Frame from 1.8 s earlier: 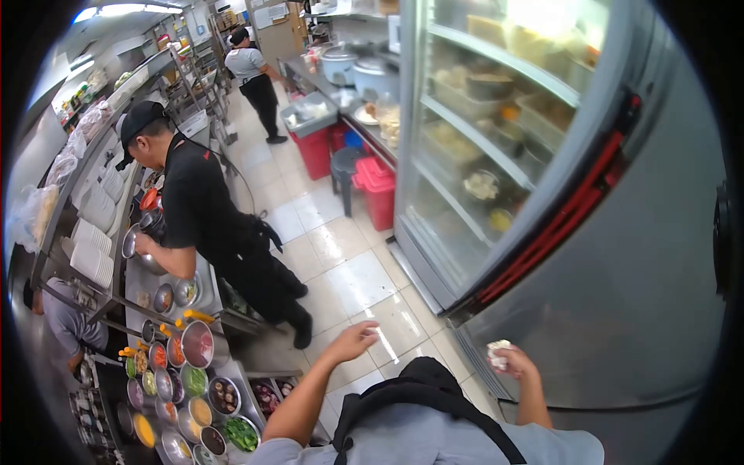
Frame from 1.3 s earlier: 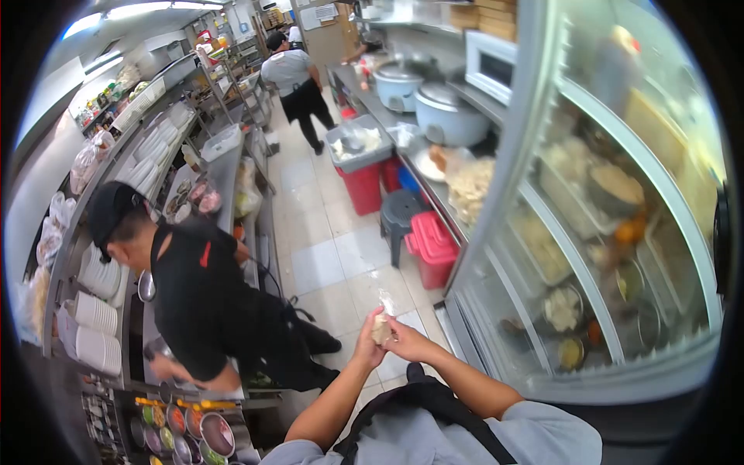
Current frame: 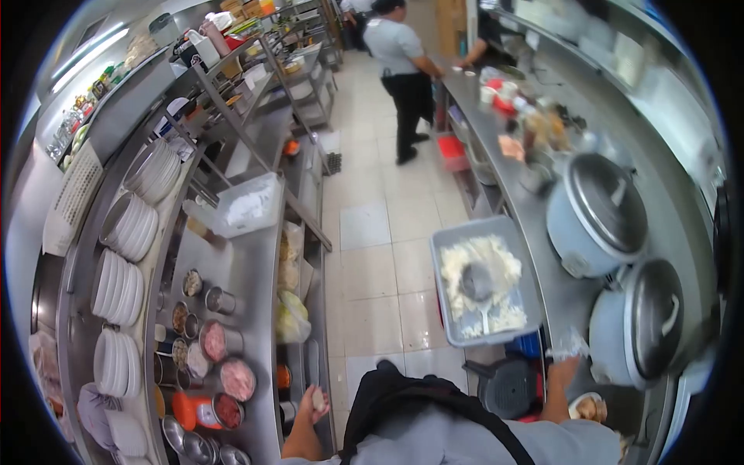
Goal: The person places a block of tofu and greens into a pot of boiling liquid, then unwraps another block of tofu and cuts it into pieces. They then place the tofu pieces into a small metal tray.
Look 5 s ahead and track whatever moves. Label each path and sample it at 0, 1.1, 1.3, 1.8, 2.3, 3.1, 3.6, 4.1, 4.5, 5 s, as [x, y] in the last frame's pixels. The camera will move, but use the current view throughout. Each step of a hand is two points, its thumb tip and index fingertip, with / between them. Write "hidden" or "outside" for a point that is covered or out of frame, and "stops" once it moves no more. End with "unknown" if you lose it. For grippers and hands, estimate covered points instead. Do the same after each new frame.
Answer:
small white tofu piece: [317, 400] [319, 156] [311, 152] hidden hidden hidden [295, 51] stops
clear plastic bag: [567, 345] [401, 142] [392, 121] [392, 96] [393, 80] [338, 51] [308, 52] stops
long tofu block in metal tray: [567, 349] [402, 143] [392, 121] [393, 96] [393, 80] [339, 50] [309, 51] stops
left hand: [315, 384]/[324, 388] [322, 148]/[325, 154] [316, 146]/[317, 150] [340, 80]/[340, 85] [330, 60]/[332, 64] [298, 53]/[296, 56] [291, 52]/[289, 54] [312, 42]/[311, 43] [297, 20]/[296, 19] [288, 19]/[287, 19]
right hand: [559, 365]/[581, 353] [400, 149]/[409, 144] [391, 126]/[398, 121] [389, 99]/[391, 99] [393, 81]/[400, 78] [340, 50]/[340, 50] [315, 50]/[310, 50] [306, 35]/[304, 35] [293, 18]/[293, 18] [295, 18]/[294, 17]

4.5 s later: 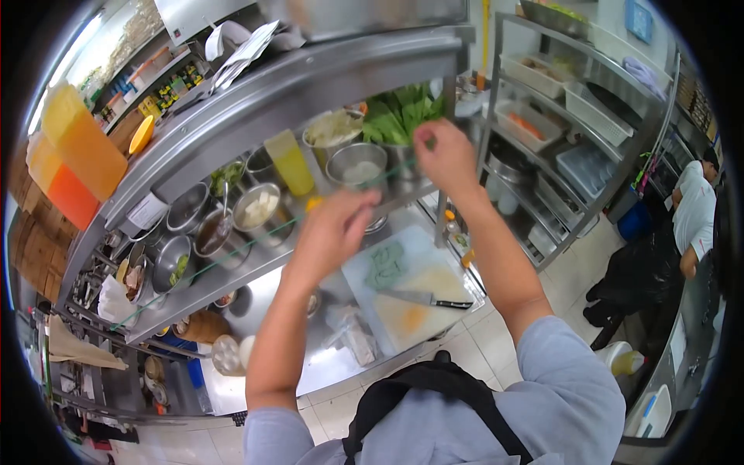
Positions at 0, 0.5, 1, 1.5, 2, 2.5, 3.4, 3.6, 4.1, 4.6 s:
small white tofu piece: [299, 303] [299, 303] [299, 303] [299, 303] [299, 303] [299, 303] [345, 300] [420, 302] [503, 260] [536, 207]
small steel bowl: [312, 302] [312, 302] [312, 302] [312, 302] [312, 302] [302, 297] [350, 291] [437, 292] [520, 245] [543, 197]
green vegetable leaf: hidden hidden [397, 235] [297, 303] [310, 307] [310, 307] [363, 308] [440, 314] [518, 283] [539, 225]
round white vegetable slice: hidden hidden hidden hidden hidden hidden [392, 190] [460, 275] [526, 248] [546, 203]
left hand: [367, 214]/[376, 199] [385, 121]/[393, 113] [367, 255]/[365, 226] [290, 313]/[290, 312] [274, 296]/[270, 293] [300, 313]/[296, 309] [339, 315]/[335, 308] [416, 315]/[413, 305] [504, 262]/[501, 255] [537, 191]/[530, 183]
right hand: [424, 139]/[424, 136] [437, 145]/[439, 133] [389, 249]/[380, 232] [364, 323]/[365, 318] [355, 161]/[351, 154] [356, 175]/[347, 175] [387, 181]/[376, 173] [453, 266]/[445, 262] [533, 243]/[526, 242] [556, 204]/[561, 200]

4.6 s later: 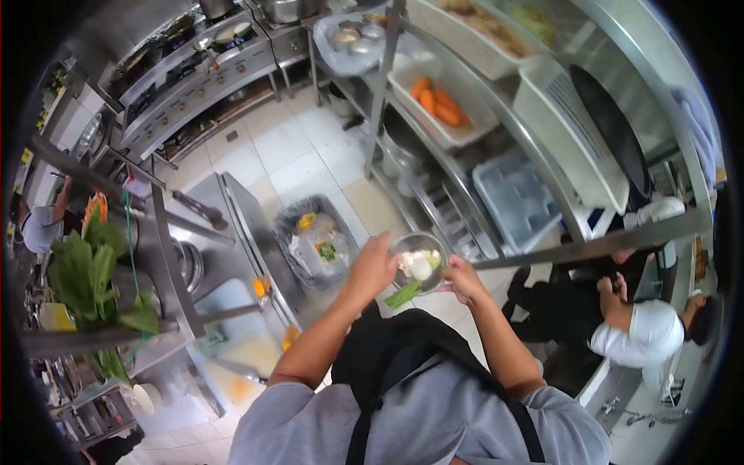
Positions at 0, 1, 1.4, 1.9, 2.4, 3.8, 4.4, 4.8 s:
small white tofu piece: [407, 263] [270, 83] [243, 50] [223, 18] hidden hidden hidden hidden
small steel bowl: [416, 263] [266, 98] [238, 48] [251, 32] [263, 37] [181, 274] stops
green vegetable leaf: [406, 292] [277, 98] [241, 54] [224, 21] [231, 19] hidden hidden hidden
round white vegetable slice: [421, 269] [275, 99] [243, 45] [223, 15] hidden hidden hidden hidden
left hand: [400, 262]/[394, 242] [280, 102]/[271, 90] [245, 50]/[241, 41] [229, 16]/[225, 15] [225, 16]/[223, 13] [158, 217]/[172, 229] [346, 145]/[347, 150] [393, 220]/[392, 222]
right hand: [439, 273]/[448, 269] [281, 93]/[283, 89] [251, 43]/[255, 41] [259, 22]/[262, 21] [266, 20]/[266, 20] [162, 180]/[165, 183] [236, 188]/[225, 195] [238, 196]/[229, 196]

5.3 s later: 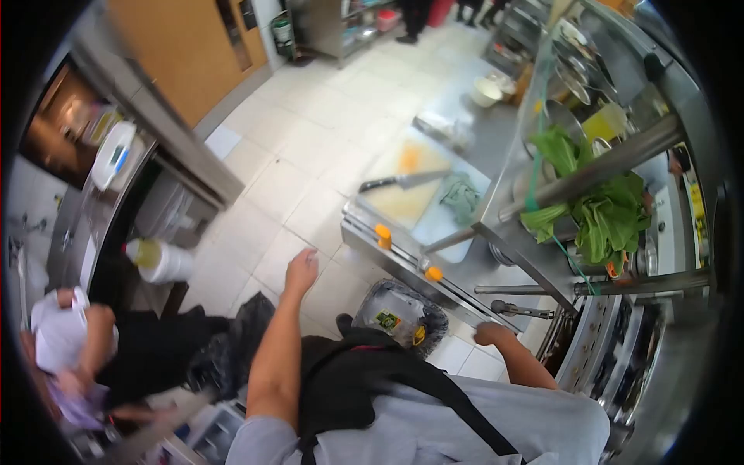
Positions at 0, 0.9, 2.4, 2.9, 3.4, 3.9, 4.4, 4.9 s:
black-handled kitchen knife: [403, 180] [380, 133] [410, 158] [417, 164] [409, 165] [427, 127] [434, 146] [439, 161]
green cleaning cloth: [462, 198] [453, 205] [397, 207] [380, 194] [394, 195] [418, 161] [422, 153] [432, 186]
left hand: [317, 262]/[317, 253] [352, 144]/[355, 145] [385, 148]/[384, 151] [393, 146]/[399, 147] [386, 146]/[391, 147] [400, 121]/[406, 122] [405, 133]/[405, 132] [414, 148]/[429, 149]
right hand: [472, 333]/[478, 333] [456, 210]/[465, 211] [398, 201]/[414, 216] [386, 192]/[398, 203] [395, 195]/[412, 201] [415, 161]/[432, 169] [414, 143]/[422, 145] [449, 175]/[446, 177]

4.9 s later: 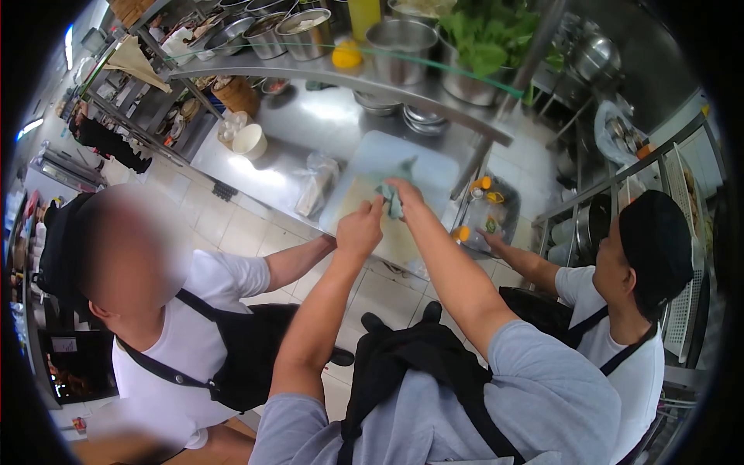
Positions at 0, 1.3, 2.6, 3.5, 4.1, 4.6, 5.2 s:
clear plastic bag: [316, 185] [310, 194] [316, 173] [318, 182] [319, 187] [318, 202] [506, 178]
long tofu block in metal tray: [313, 192] [309, 197] [304, 173] [300, 176] [307, 180] [328, 209] [498, 334]
black-handled kitchen knife: [393, 186] [386, 240] [386, 240] [386, 240] [386, 240] [386, 240] [406, 215]
green cleaning cloth: [393, 195] [419, 158] stops
left hand: [381, 214]/[381, 197] [328, 207]/[311, 195] [291, 184]/[287, 175] [282, 176]/[278, 170] [269, 178]/[277, 182] [290, 142]/[302, 142] [540, 195]/[536, 194]
right hand: [390, 177]/[389, 180] [306, 180]/[305, 178] [306, 165]/[310, 157] [305, 174]/[308, 164] [328, 182]/[323, 165] [350, 243]/[338, 225] [498, 368]/[502, 348]

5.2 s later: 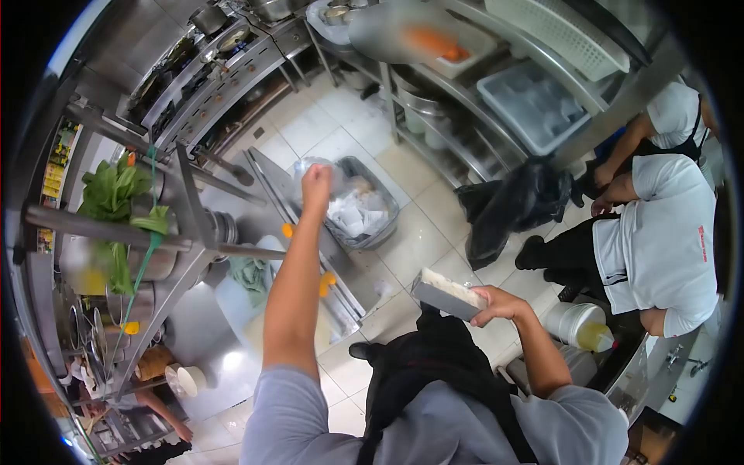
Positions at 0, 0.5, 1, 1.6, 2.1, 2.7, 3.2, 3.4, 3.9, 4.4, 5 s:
clear plastic bag: [316, 178] [352, 213] stops
long tofu block in metal tray: [449, 294] [441, 298] [300, 352] [280, 339] [280, 338] [281, 337] [279, 339] [279, 337] [280, 336] stops
black-handled kitchen knife: [289, 319] [279, 297] [261, 329] [271, 357] [266, 341] [267, 331] [262, 323] [263, 323] [258, 340] [256, 354] [261, 349]
left hand: [331, 169]/[331, 172] [295, 318]/[287, 314] [267, 369]/[258, 359] [253, 404]/[248, 386] [243, 393]/[247, 367] [248, 371]/[253, 345] [240, 353]/[250, 335] [239, 351]/[249, 333] [232, 361]/[242, 346] [232, 379]/[239, 363] [226, 394]/[233, 373]
right hand: [475, 327]/[463, 304] [471, 321]/[455, 299] [329, 336]/[305, 332] [301, 331]/[282, 328] [300, 331]/[284, 327] [300, 331]/[285, 328] [298, 324]/[276, 307] [301, 322]/[280, 310] [302, 322]/[282, 311] [302, 322]/[282, 310] [290, 320]/[283, 308]

